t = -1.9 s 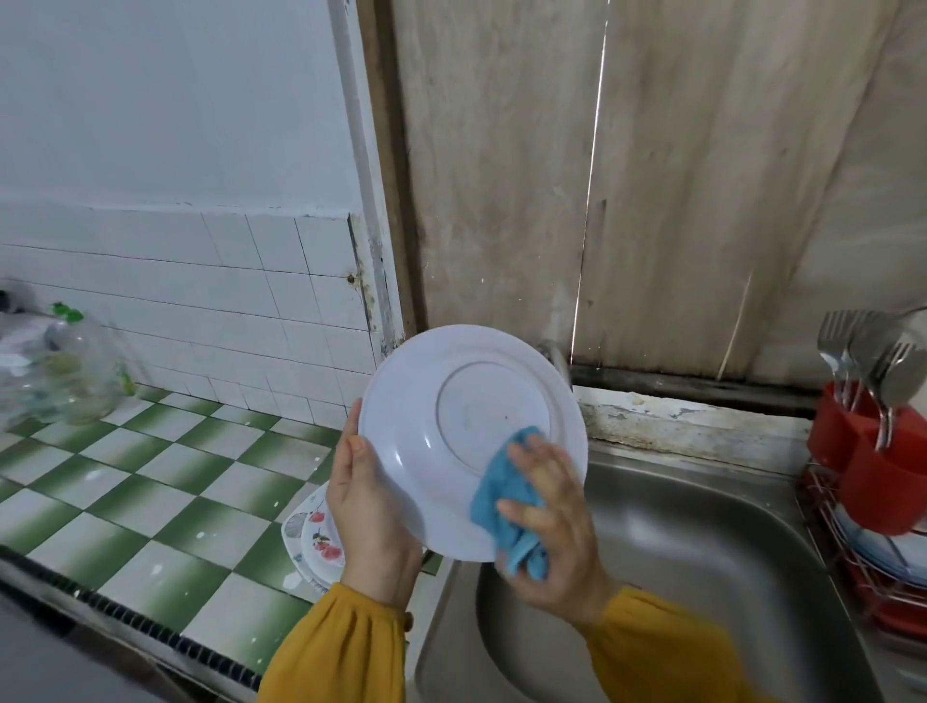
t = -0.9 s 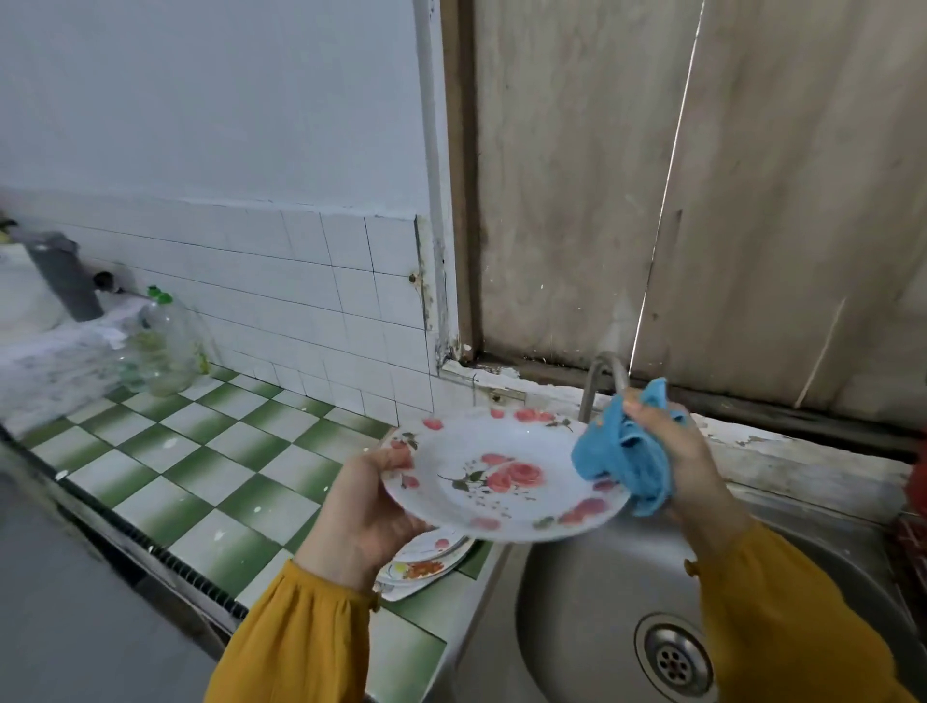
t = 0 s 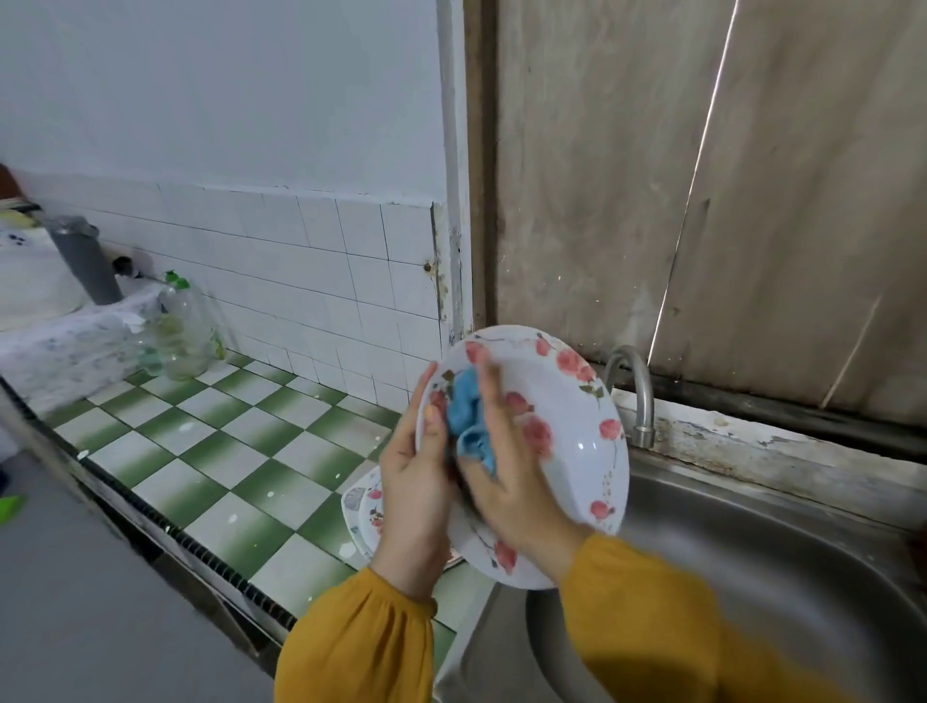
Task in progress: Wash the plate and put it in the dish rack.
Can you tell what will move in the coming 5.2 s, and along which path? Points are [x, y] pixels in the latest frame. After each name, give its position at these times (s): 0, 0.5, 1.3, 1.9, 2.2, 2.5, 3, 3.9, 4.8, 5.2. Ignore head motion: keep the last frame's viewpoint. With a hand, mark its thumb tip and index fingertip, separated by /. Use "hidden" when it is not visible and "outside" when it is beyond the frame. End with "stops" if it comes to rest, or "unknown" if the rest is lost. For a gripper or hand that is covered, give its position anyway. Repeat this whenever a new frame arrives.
blue cloth: [468, 416] [497, 377] [589, 368] [536, 379] [521, 431] [518, 370] [487, 439] [514, 426] [596, 401] [617, 383]
white rose-patterned deep plate: [523, 454] [555, 477] [527, 443] [551, 455] [488, 432] [548, 445] [492, 411] [468, 417] [483, 400] [498, 409]
left hand: [442, 399]/[447, 364] [466, 409]/[485, 376] [463, 394]/[484, 365] [470, 405]/[492, 377] [396, 386]/[405, 354] [470, 391]/[478, 364] [383, 361]/[395, 332] [359, 375]/[367, 347] [341, 395]/[385, 372] [391, 431]/[417, 426]
right hand: [444, 441]/[478, 352] [482, 393]/[513, 315] [572, 376]/[625, 310] [516, 378]/[575, 306] [510, 454]/[526, 377] [504, 356]/[553, 292] [484, 459]/[488, 380] [513, 442]/[518, 367] [614, 370]/[605, 364] [604, 340]/[593, 357]

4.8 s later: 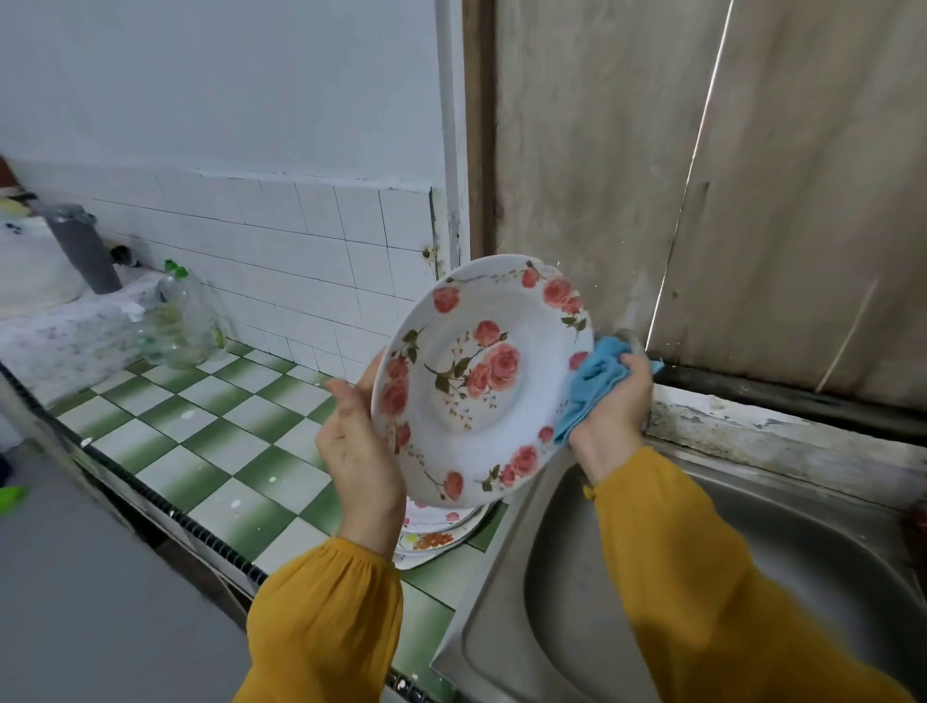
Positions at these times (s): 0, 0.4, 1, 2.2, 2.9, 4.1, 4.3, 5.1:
blue cloth: [594, 381] [614, 363] [472, 345] [412, 376] [671, 401] hidden hidden outside
white rose-patterned deep plate: [482, 380] [497, 389] [467, 434] [459, 411] [562, 500] outside hidden outside
left hand: [341, 373]/[385, 352] [391, 411]/[417, 406] [403, 354]/[416, 326] [401, 361]/[409, 324] [518, 426]/[535, 383] outside outside outside
right hand: [611, 351]/[602, 345] [602, 322]/[591, 337] [460, 344]/[470, 288] [403, 388]/[418, 326] [652, 393]/[673, 353] outside unknown

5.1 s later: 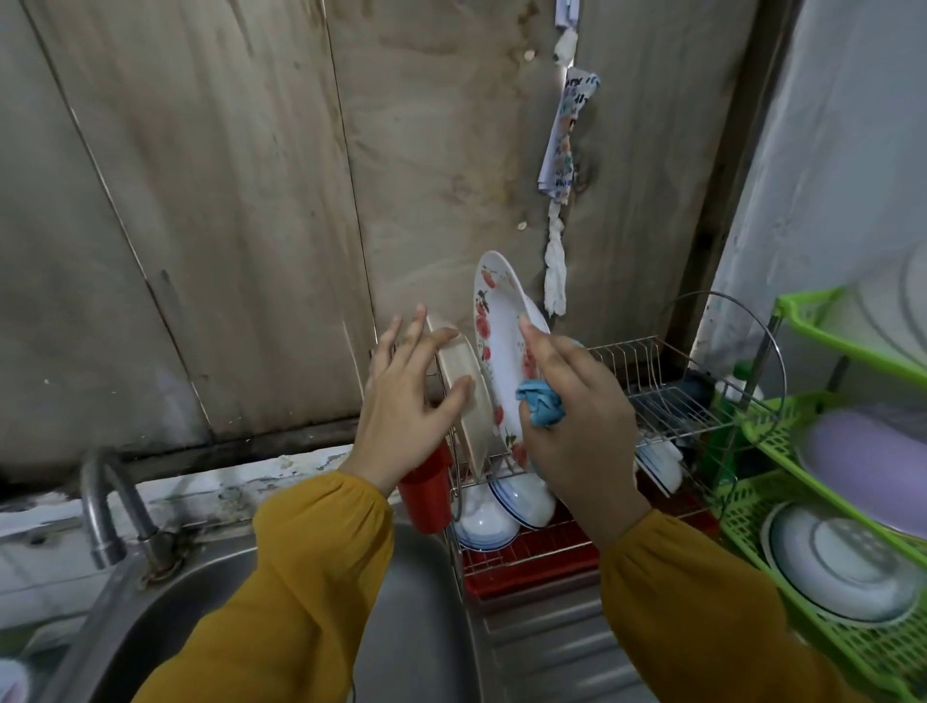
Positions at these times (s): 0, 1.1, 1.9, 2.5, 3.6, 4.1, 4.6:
blue cloth: [540, 403] [526, 448] outside outside outside outside outside
white rose-patterned deep plate: [510, 355] [497, 383] [497, 383] hidden hidden hidden hidden
white rose-patterned deep plate: [9, 681] [9, 681] [9, 681] [9, 681] outside outside outside
left hand: [470, 376]/[458, 333] [445, 399]/[418, 340] outside outside outside outside outside
right hand: [526, 403]/[530, 317] [503, 453]/[521, 380] outside outside outside outside outside

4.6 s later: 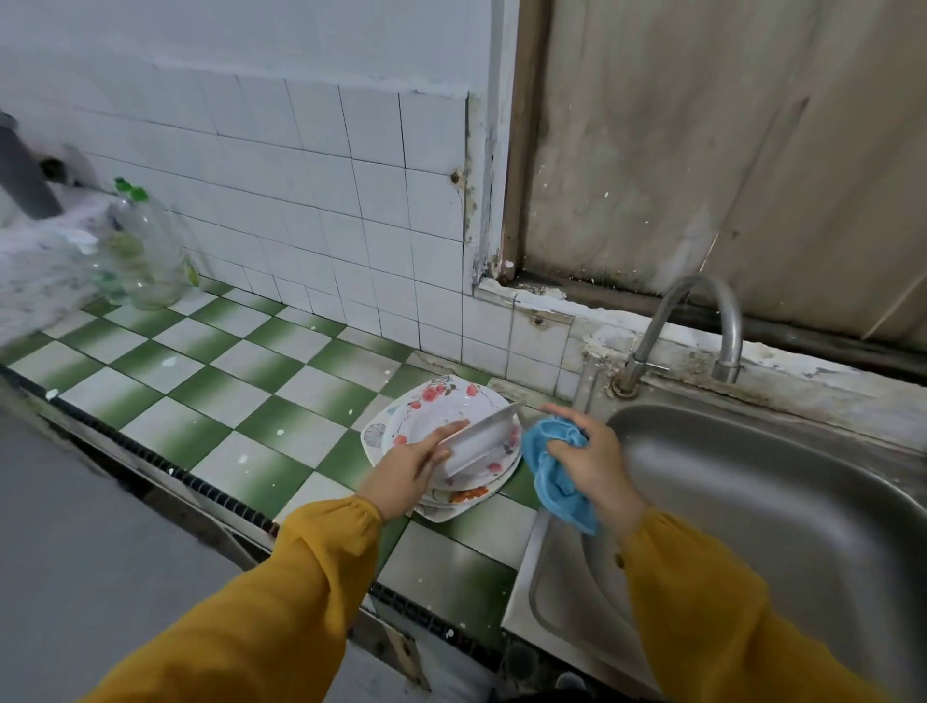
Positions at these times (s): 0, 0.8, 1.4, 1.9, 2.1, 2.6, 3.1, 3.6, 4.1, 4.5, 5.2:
blue cloth: [556, 471] [582, 325] [568, 351] [627, 308] [626, 308] [690, 364] [714, 294] [702, 326] [697, 294] [634, 277] [679, 375]
white rose-patterned deep plate: [471, 442] [509, 376] [546, 366] [559, 352] [565, 353] [533, 328] [575, 353] [550, 352] [589, 372] [561, 355] [519, 305]
left hand: [449, 446]/[465, 418] [468, 341]/[470, 307] [543, 347]/[545, 283] [574, 316]/[578, 255] [586, 312]/[591, 257] [459, 315]/[456, 274] [587, 306]/[596, 258] [537, 308]/[538, 258] [608, 322]/[625, 258] [592, 304]/[601, 243] [430, 294]/[420, 247]
right hand: [548, 443]/[540, 405] [593, 309]/[616, 263] [558, 353]/[557, 277] [621, 292]/[629, 217] [626, 281]/[636, 220] [684, 338]/[716, 293] [716, 243]/[724, 238] [687, 317]/[778, 229] [687, 253]/[702, 208] [625, 265]/[644, 189] [670, 344]/[726, 287]

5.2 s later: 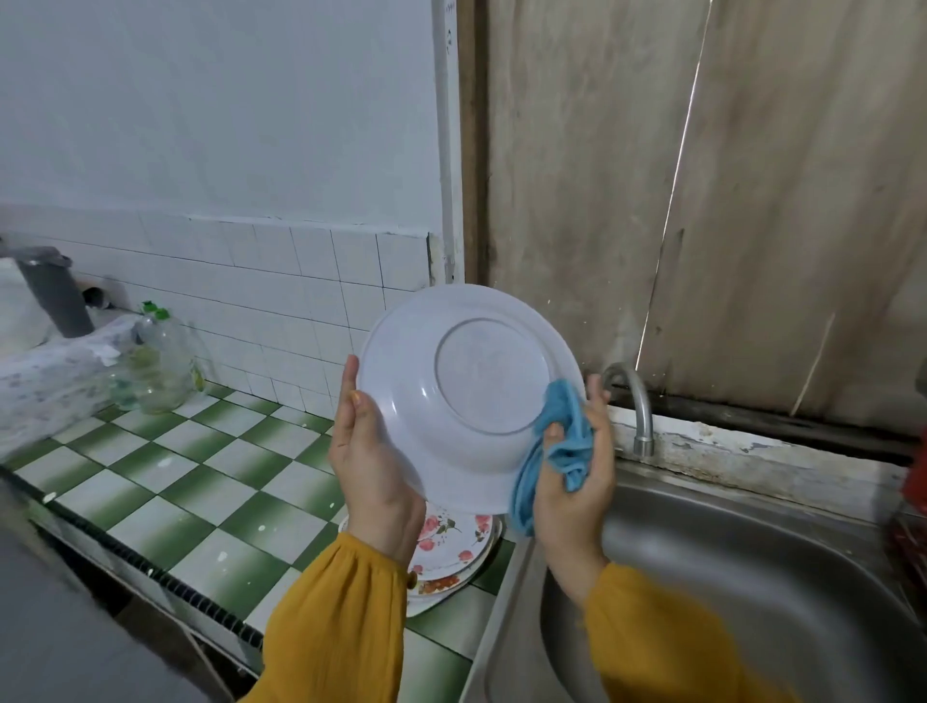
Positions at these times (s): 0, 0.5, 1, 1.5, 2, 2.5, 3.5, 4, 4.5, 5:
blue cloth: [556, 446] [581, 390] [541, 390] [555, 350] [477, 373] [532, 487] [570, 443] [625, 431] [529, 446] [503, 419]
white rose-patterned deep plate: [471, 399] [495, 425] [481, 432] [508, 432] [487, 426] [466, 401] [474, 411] [506, 444] [484, 461] [475, 442]
left hand: [363, 391]/[356, 357] [422, 381]/[423, 334] [404, 391]/[398, 353] [439, 374]/[445, 335] [446, 363]/[455, 324] [364, 379]/[363, 349] [380, 379]/[383, 343] [405, 399]/[419, 414] [406, 412]/[403, 376] [404, 397]/[406, 363]
right hand: [550, 423]/[577, 377] [575, 348]/[568, 351] [526, 391]/[557, 326] [550, 333]/[542, 317] [471, 372]/[476, 324] [503, 489]/[513, 434] [588, 415]/[576, 405] [638, 374]/[627, 398] [530, 390]/[520, 410] [497, 427]/[514, 362]

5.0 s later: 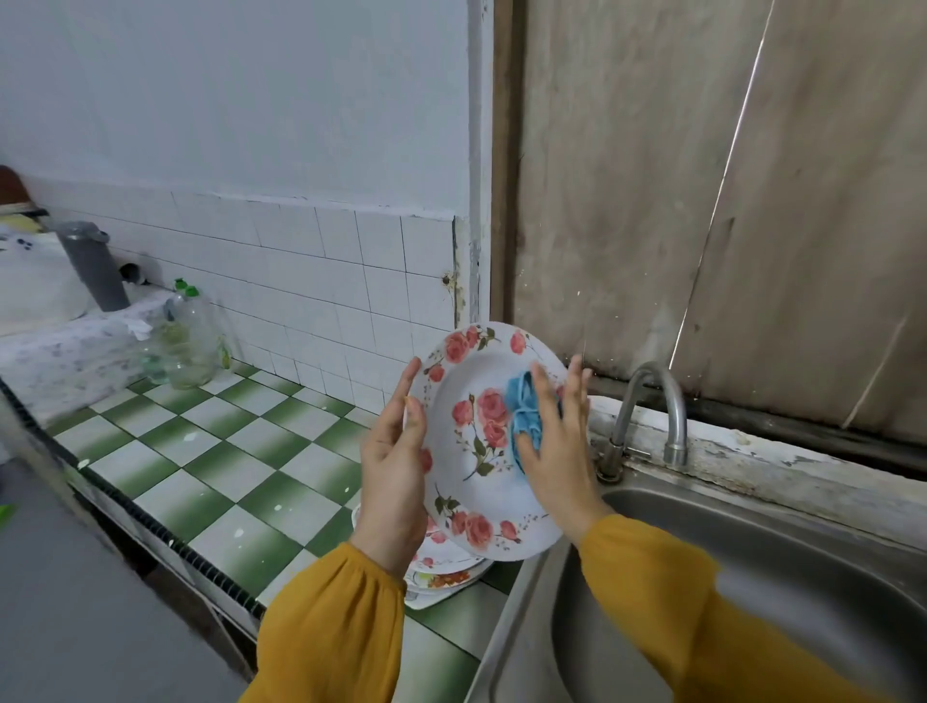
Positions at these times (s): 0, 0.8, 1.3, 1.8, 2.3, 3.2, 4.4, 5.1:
blue cloth: [524, 416] [457, 460] [476, 445] [494, 475] [548, 366] [520, 463] [491, 455] [426, 463]
white rose-patterned deep plate: [492, 441] [492, 418] [503, 418] [495, 457] [509, 478] [450, 450] [462, 462] [497, 451]
left hand: [418, 389]/[422, 353] [411, 380]/[410, 342] [423, 372]/[426, 332] [418, 413]/[415, 370] [443, 431]/[440, 383] [355, 415]/[352, 382] [370, 402]/[372, 370] [396, 397]/[406, 370]
right hand: [517, 424]/[539, 356] [449, 471]/[443, 401] [475, 458]/[482, 382] [493, 477]/[485, 406] [544, 357]/[593, 311] [510, 482]/[500, 426] [491, 470]/[489, 402] [414, 480]/[424, 395]

